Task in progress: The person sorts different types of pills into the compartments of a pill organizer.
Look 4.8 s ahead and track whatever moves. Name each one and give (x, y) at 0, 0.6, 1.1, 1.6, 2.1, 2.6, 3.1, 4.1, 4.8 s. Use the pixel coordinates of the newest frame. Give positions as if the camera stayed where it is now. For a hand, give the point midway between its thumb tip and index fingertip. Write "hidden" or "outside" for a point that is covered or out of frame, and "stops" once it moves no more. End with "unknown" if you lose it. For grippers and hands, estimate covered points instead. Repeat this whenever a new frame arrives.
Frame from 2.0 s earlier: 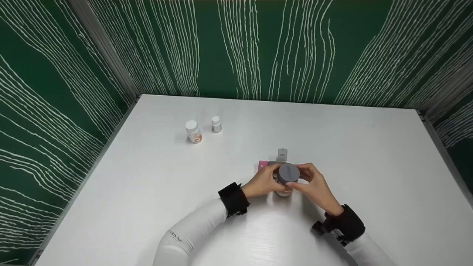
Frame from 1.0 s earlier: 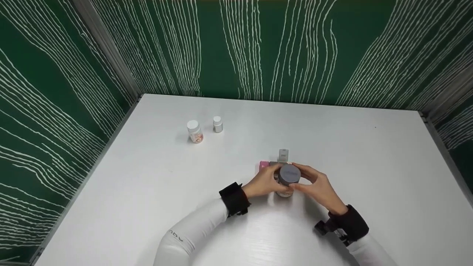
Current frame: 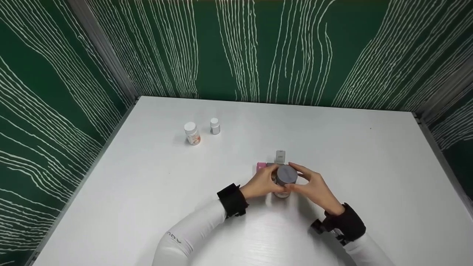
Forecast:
large amber pill jar: (282, 189) (283, 190) (283, 190) (284, 190) (284, 189) (285, 188) (336, 160) (362, 160) (363, 160)
round gray jar lid: (287, 174) (287, 174) (287, 174) (287, 174) (287, 173) (289, 173) (345, 150) (371, 149) (372, 150)
left hand: (296, 179) (295, 179) (297, 178) (297, 179) (297, 178) (298, 178) (276, 171) (271, 169) (275, 172)
right hand: (297, 173) (294, 173) (295, 172) (296, 174) (294, 172) (298, 171) (352, 149) (380, 147) (336, 148)

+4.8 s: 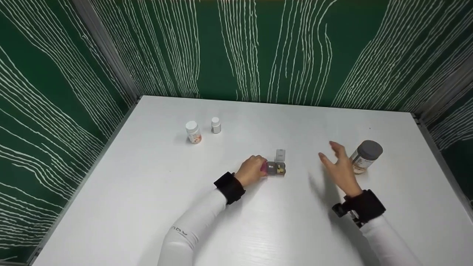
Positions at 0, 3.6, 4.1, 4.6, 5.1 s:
right hand: (336, 147) (281, 152) (281, 151) (289, 149) (304, 160)

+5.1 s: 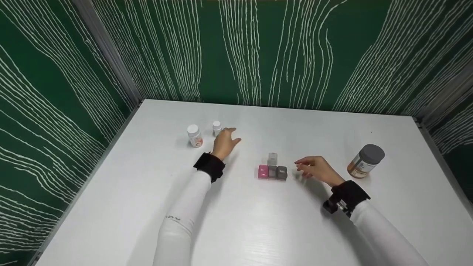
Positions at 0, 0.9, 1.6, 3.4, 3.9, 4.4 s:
small white pill bottle: (217, 131) (219, 130) (222, 131) hidden (277, 192) (276, 191)
small white bottle cap: (217, 124) (217, 124) (220, 124) hidden (278, 184) (277, 185)
left hand: (247, 133) (228, 124) (233, 125) unknown
right hand: (306, 164) (326, 180) (327, 179) (300, 186) (288, 187) (285, 187)

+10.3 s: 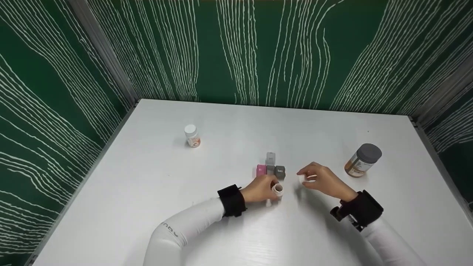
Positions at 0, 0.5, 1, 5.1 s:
small white pill bottle: (277, 191) (278, 191) (277, 191) (285, 167)
small white bottle cap: (302, 178) (314, 173) stops
left hand: (288, 193) (288, 193) (288, 193) (272, 174)
right hand: (309, 178) (324, 173) (326, 172) (293, 167)

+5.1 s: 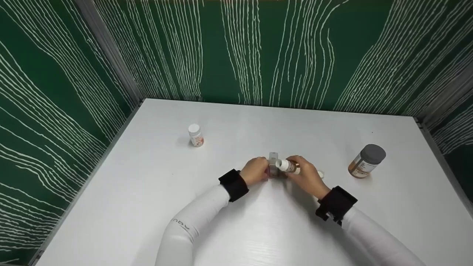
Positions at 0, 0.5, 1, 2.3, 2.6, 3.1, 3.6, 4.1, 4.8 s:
small white pill bottle: (288, 167) (280, 182) stops
small white bottle cap: (321, 174) (321, 174) (321, 174) (316, 173) (299, 171) (282, 175) stops
right hand: (296, 167) (289, 181) (287, 185) (322, 173) (305, 171) (293, 175) (289, 180) stops

